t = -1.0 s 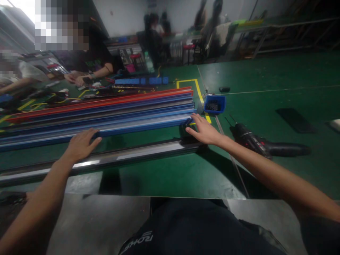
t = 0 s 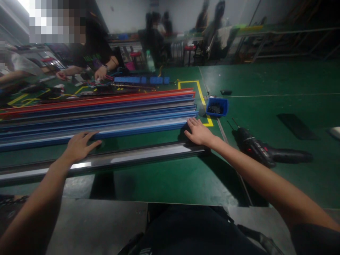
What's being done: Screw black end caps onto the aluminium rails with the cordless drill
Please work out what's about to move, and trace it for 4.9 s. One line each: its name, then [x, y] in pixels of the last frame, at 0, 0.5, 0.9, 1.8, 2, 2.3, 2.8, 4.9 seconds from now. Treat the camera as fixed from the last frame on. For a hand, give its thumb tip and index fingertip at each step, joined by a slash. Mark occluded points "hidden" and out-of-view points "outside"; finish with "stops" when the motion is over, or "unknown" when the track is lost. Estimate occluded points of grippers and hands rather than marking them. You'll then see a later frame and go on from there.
blue aluminium rail with silver channel: [102, 132] [104, 135] [105, 138] [108, 143] [109, 143] [110, 144] [111, 146] [104, 147]
left hand: [100, 140]/[97, 132] [97, 140]/[95, 137] [95, 140]/[95, 141] [94, 139]/[90, 145] [93, 139]/[88, 145] [92, 139]/[88, 146] [91, 141]/[86, 146] [97, 136]/[94, 138]
right hand: [185, 131]/[187, 120] [186, 131]/[187, 123] [188, 130]/[189, 129] [192, 133]/[193, 137] [191, 134]/[193, 137] [189, 132]/[193, 137] [189, 130]/[194, 137] [204, 153]/[189, 128]

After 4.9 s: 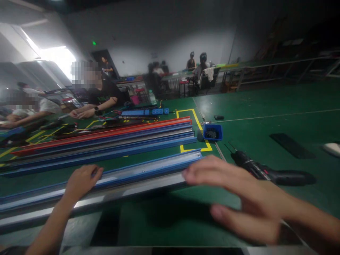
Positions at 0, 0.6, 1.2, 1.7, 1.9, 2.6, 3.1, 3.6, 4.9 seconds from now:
blue aluminium rail: [107, 152] [106, 154] [106, 154] [107, 156] [108, 156] [109, 157] [109, 162] [111, 162] [113, 165]
left hand: [103, 169]/[100, 170] [118, 158]/[116, 152] [117, 157]/[115, 152] [115, 158]/[114, 154] [115, 157]/[115, 155] [114, 157]/[113, 158] [113, 158]/[110, 162] [112, 157]/[107, 164] [111, 158]/[106, 164]
right hand: [202, 183]/[187, 161] [184, 146]/[185, 138] [184, 146]/[185, 137] [184, 146]/[185, 139] [184, 146]/[185, 140] [185, 149]/[185, 142] [185, 150]/[186, 142] [187, 151]/[187, 146] [188, 151]/[191, 151]

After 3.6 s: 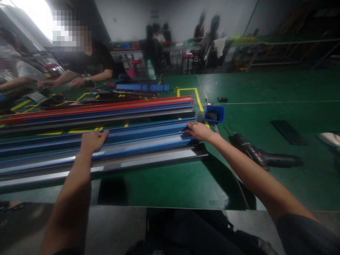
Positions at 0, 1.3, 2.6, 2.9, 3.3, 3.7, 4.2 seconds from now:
blue aluminium rail: [107, 137] [111, 137] [108, 135] [109, 135] [110, 138] [116, 137] [116, 137]
left hand: [109, 132]/[103, 138] [107, 133]/[102, 138] [108, 133]/[103, 140] [107, 133]/[103, 139] [108, 132]/[105, 137] [120, 121]/[117, 117] unknown
right hand: [186, 131]/[186, 126] [187, 131]/[190, 131] [189, 130]/[188, 129] [188, 130]/[189, 130] [188, 131]/[190, 132] [188, 112]/[188, 108] [180, 118]/[184, 110]

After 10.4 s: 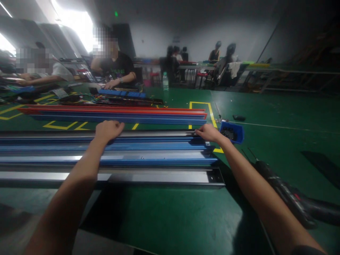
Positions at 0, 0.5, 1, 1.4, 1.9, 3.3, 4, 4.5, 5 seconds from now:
dark blue aluminium rail: [119, 119] [119, 119] [120, 119] [120, 119] [120, 120] [115, 124] stops
left hand: [124, 124]/[119, 129] [128, 126]/[124, 126] [137, 121]/[134, 116] [137, 123]/[135, 117] [137, 123]/[135, 118] [138, 123]/[134, 123] [137, 122]/[132, 125] stops
right hand: [195, 131]/[200, 136] [193, 125]/[195, 121] [194, 125]/[196, 120] [194, 125]/[196, 121] [194, 125]/[196, 124] [192, 127]/[197, 127] [193, 130]/[197, 129] [193, 129]/[200, 130] [193, 129]/[200, 129]

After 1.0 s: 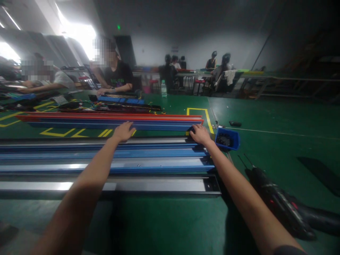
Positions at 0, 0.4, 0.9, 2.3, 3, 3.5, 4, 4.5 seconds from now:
dark blue aluminium rail: [118, 125] [117, 126] [117, 126] [112, 131] [111, 132] stops
left hand: [134, 127]/[132, 122] [134, 129]/[132, 123] [135, 129]/[133, 124] [135, 129]/[131, 129] [135, 129]/[130, 132] [135, 129]/[129, 133] stops
right hand: [191, 131]/[193, 126] [191, 131]/[193, 127] [191, 131]/[193, 130] [189, 133]/[194, 133] [190, 136]/[194, 135] [190, 135]/[197, 136] stops

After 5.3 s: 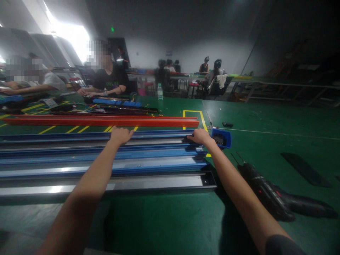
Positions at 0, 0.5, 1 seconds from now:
black aluminium rail with silver channel: [112, 186] [112, 186] [90, 189]
left hand: [134, 132]/[127, 136] [130, 130]/[123, 132] [86, 198]/[93, 189]
right hand: [187, 137]/[194, 138] [197, 150]/[191, 139] [195, 195]/[193, 188]

